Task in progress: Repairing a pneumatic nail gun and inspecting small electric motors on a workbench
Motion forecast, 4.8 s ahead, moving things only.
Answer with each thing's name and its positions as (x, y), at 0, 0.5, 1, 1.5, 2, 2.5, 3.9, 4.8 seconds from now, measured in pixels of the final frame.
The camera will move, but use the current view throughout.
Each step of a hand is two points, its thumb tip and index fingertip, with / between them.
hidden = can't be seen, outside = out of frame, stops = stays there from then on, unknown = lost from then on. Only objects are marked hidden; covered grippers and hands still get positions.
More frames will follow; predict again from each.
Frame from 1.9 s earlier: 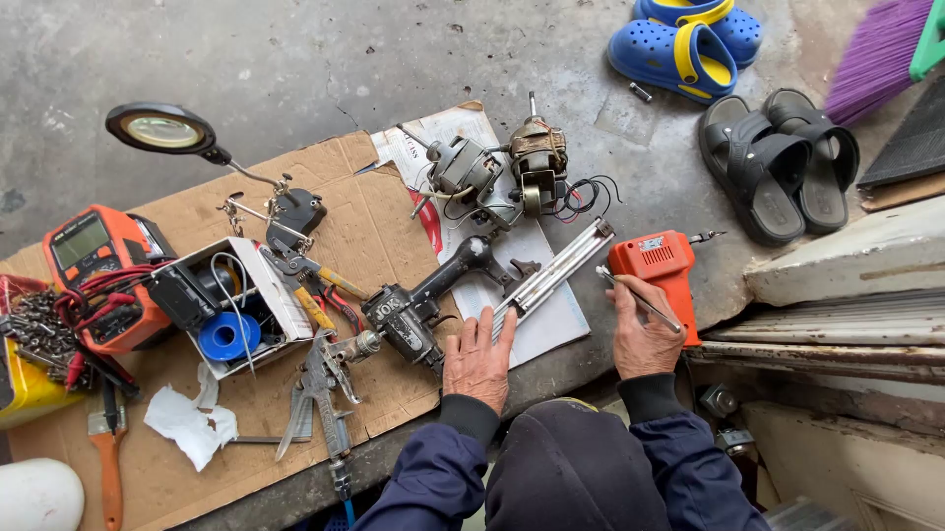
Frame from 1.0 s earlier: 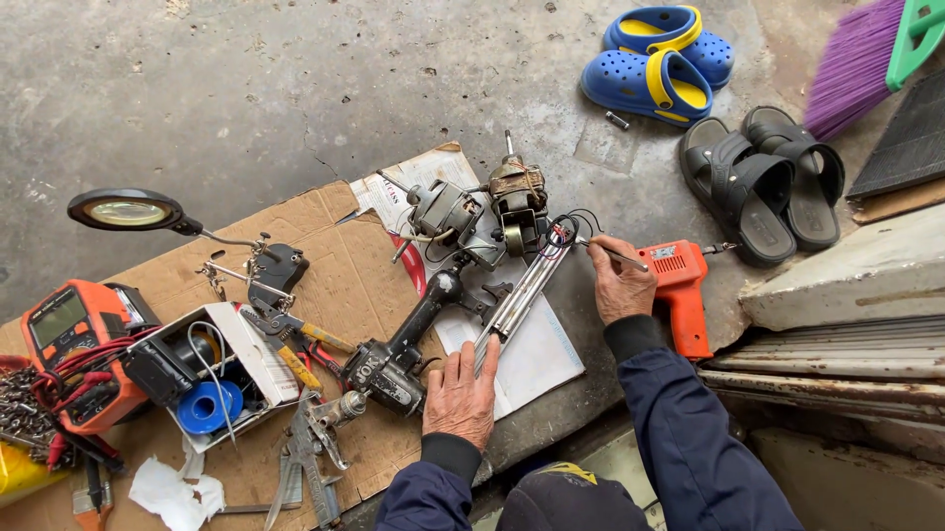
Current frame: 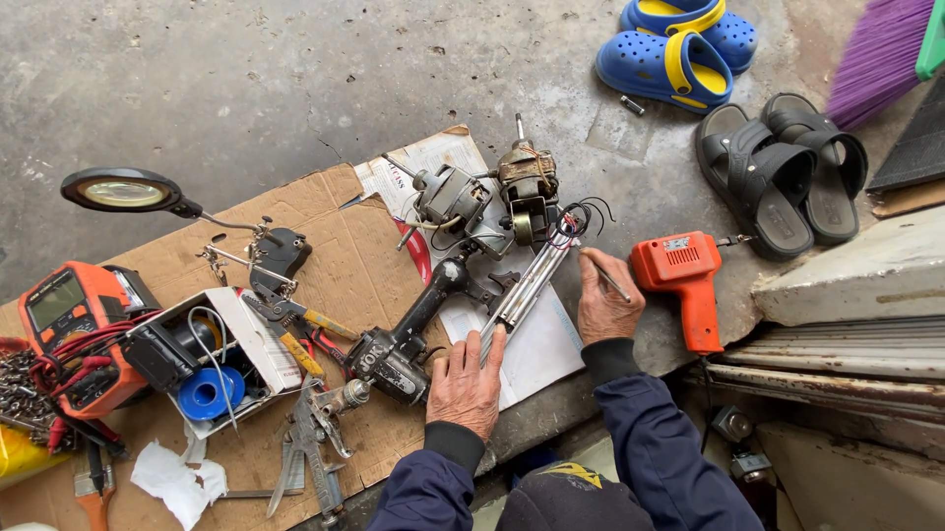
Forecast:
metal tweezers: (607, 277) (586, 329) (568, 333) (567, 357) (511, 378) (526, 366) (563, 296) (618, 368)
left hand: (480, 365)/(498, 327) (486, 367)/(499, 329) (495, 368)/(503, 327) (495, 366)/(501, 330) (496, 368)/(500, 337) (495, 367)/(500, 330) (495, 367)/(499, 329) (399, 477)/(382, 441)
right hand: (586, 257)/(584, 252) (558, 309)/(555, 300) (546, 316)/(545, 311) (536, 340)/(532, 330) (498, 355)/(495, 344) (508, 349)/(501, 343) (529, 293)/(529, 293) (577, 358)/(581, 364)

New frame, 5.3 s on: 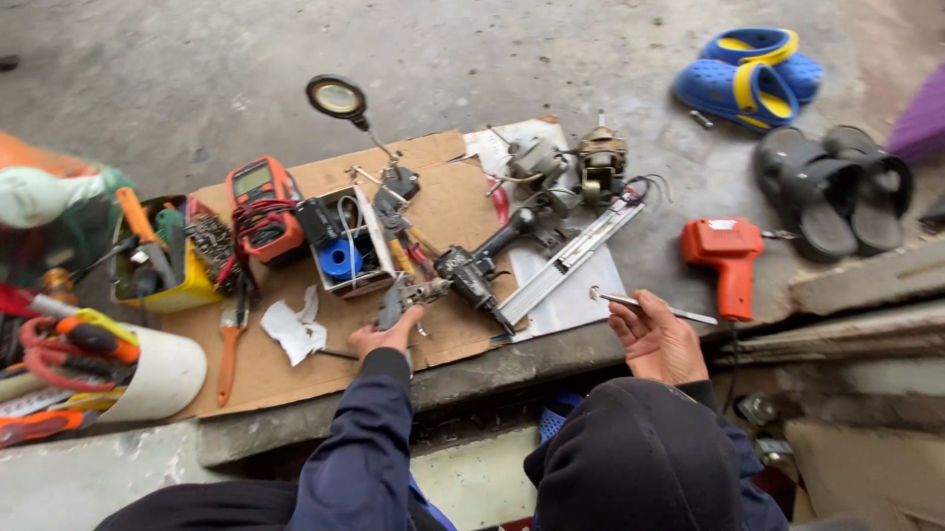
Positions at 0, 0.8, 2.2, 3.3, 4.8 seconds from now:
black pneumatic nail gun with silver magazine: (509, 235) (509, 235) (509, 235) (511, 254) (532, 315)
metal tweezers: (659, 307) (671, 325) (732, 322) (630, 376) (721, 349)
silver spray gun with blue hose: (396, 304) (505, 296) (372, 316) (370, 342) (370, 342)
small white cleaning wad: (595, 292) (609, 302) (656, 292) stops
left hand: (422, 311)/(371, 331) (526, 302)/(511, 313) (377, 318)/(338, 322) (508, 367)/(540, 305) (451, 373)/(444, 355)
right hand: (641, 298)/(640, 298) (654, 312)/(650, 313) (709, 308)/(719, 299) (620, 361)/(607, 365) (696, 326)/(695, 328)

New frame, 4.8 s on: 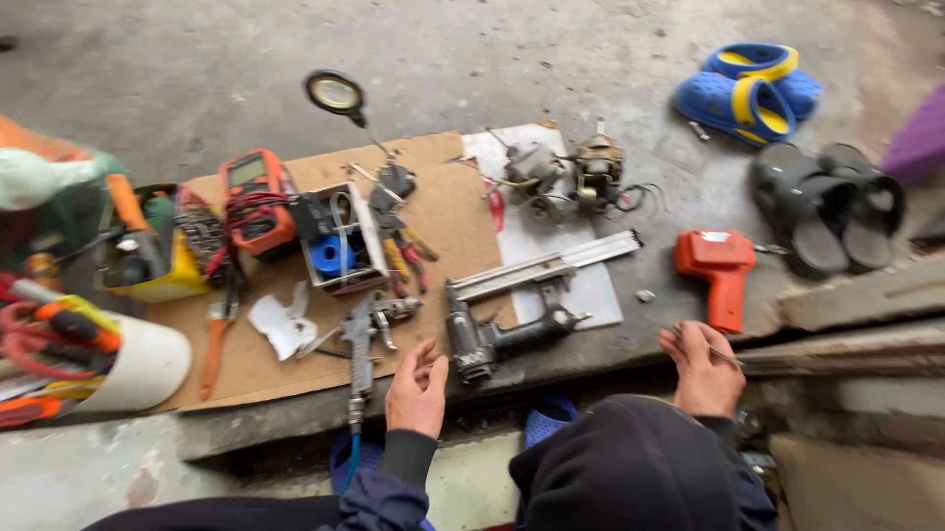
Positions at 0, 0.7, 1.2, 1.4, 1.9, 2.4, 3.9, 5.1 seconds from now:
black pneumatic nail gun with silver magazine: (524, 307) (528, 306) (526, 308) (525, 308) (519, 289) (515, 288) (517, 290) (509, 299)
metal tweezers: (710, 347) (690, 299) (689, 297) (611, 288) (495, 286) (501, 298) (486, 278) (491, 261)
small white cleaning wad: (645, 295) (642, 293) (638, 293) (610, 293) (541, 293) (471, 292) hidden hidden
left hand: (441, 361)/(435, 344) (477, 385)/(448, 356) (479, 386)/(449, 354) (498, 356)/(441, 321) (479, 328)/(445, 312) stops
right hand: (687, 323)/(686, 326) (680, 293)/(685, 296) (676, 286)/(680, 298) (588, 280)/(594, 283) (472, 283)/(478, 287) (488, 298)/(491, 295) (467, 277)/(477, 281) (473, 261)/(480, 264)

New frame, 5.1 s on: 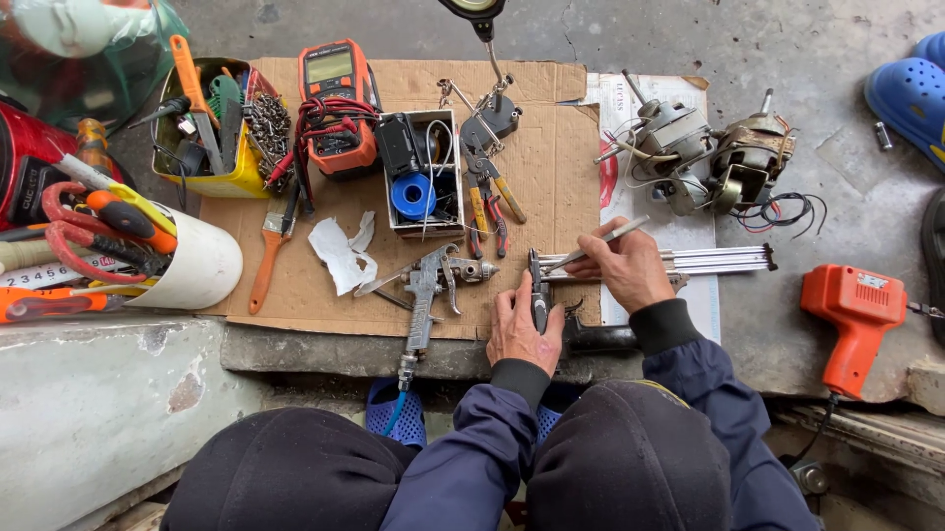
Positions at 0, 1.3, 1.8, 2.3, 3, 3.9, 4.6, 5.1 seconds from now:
metal tweezers: (598, 243) (602, 284) (596, 279) (602, 284) (608, 277) (610, 279) (665, 291) (709, 304)
small white cleaning wad: hidden hidden hidden hidden hidden hidden (624, 262) (646, 265)
left hand: (560, 309)/(527, 276) (557, 308)/(526, 273) (558, 308)/(528, 274) (553, 307)/(542, 262) (552, 306)/(529, 258) (552, 303)/(523, 268) stops
right hand: (577, 238)/(582, 242) (585, 271)/(589, 273) (573, 266)/(576, 270) (584, 271)/(587, 274) (597, 265)/(597, 267) (588, 265)/(593, 269) (652, 278)/(656, 277) (693, 285)/(697, 286)

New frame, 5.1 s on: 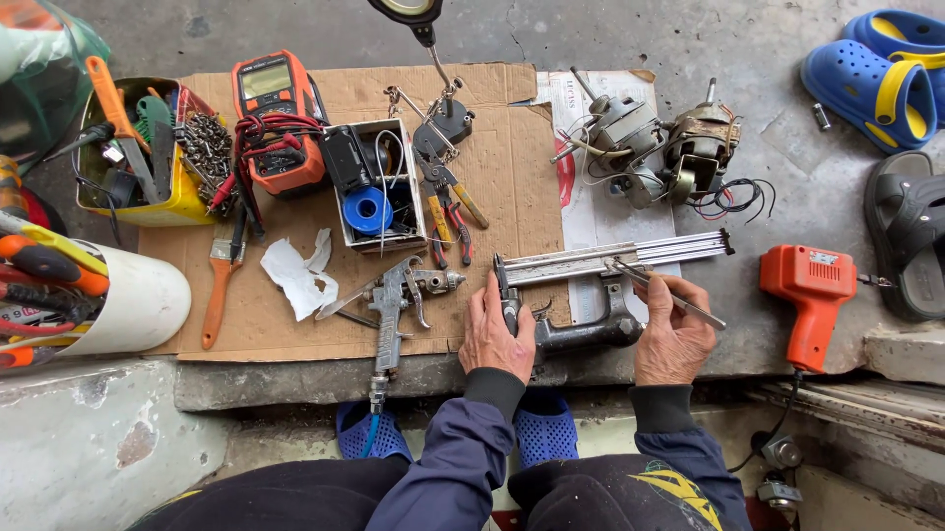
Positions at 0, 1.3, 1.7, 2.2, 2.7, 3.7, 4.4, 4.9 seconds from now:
metal tweezers: (673, 296) (643, 327) (661, 304) (660, 299) (661, 292) (558, 311) (538, 334) (550, 309)
right hand: (656, 279)/(660, 280) (625, 308)/(624, 300) (646, 291)/(650, 287) (646, 283)/(650, 282) (644, 276)/(645, 274) (538, 297)/(532, 289) (519, 308)/(511, 300) (533, 299)/(528, 288)

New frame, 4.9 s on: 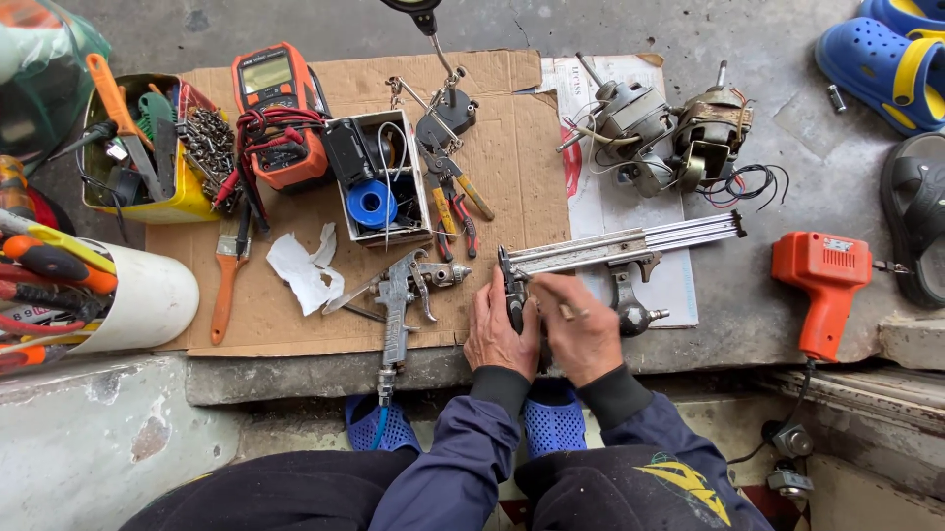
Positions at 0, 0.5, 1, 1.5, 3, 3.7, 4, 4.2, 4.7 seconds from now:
metal tweezers: (555, 301) (565, 276) (671, 233) (716, 260) (578, 265) (571, 235) (616, 235) (586, 243) (537, 314)
right hand: (538, 291)/(533, 280) (547, 269)/(544, 266) (633, 238)/(633, 237) (689, 249)/(688, 246) (562, 257)/(561, 252) (548, 233)/(546, 233) (584, 232)/(584, 233) (555, 239)/(555, 236) (523, 299)/(514, 290)

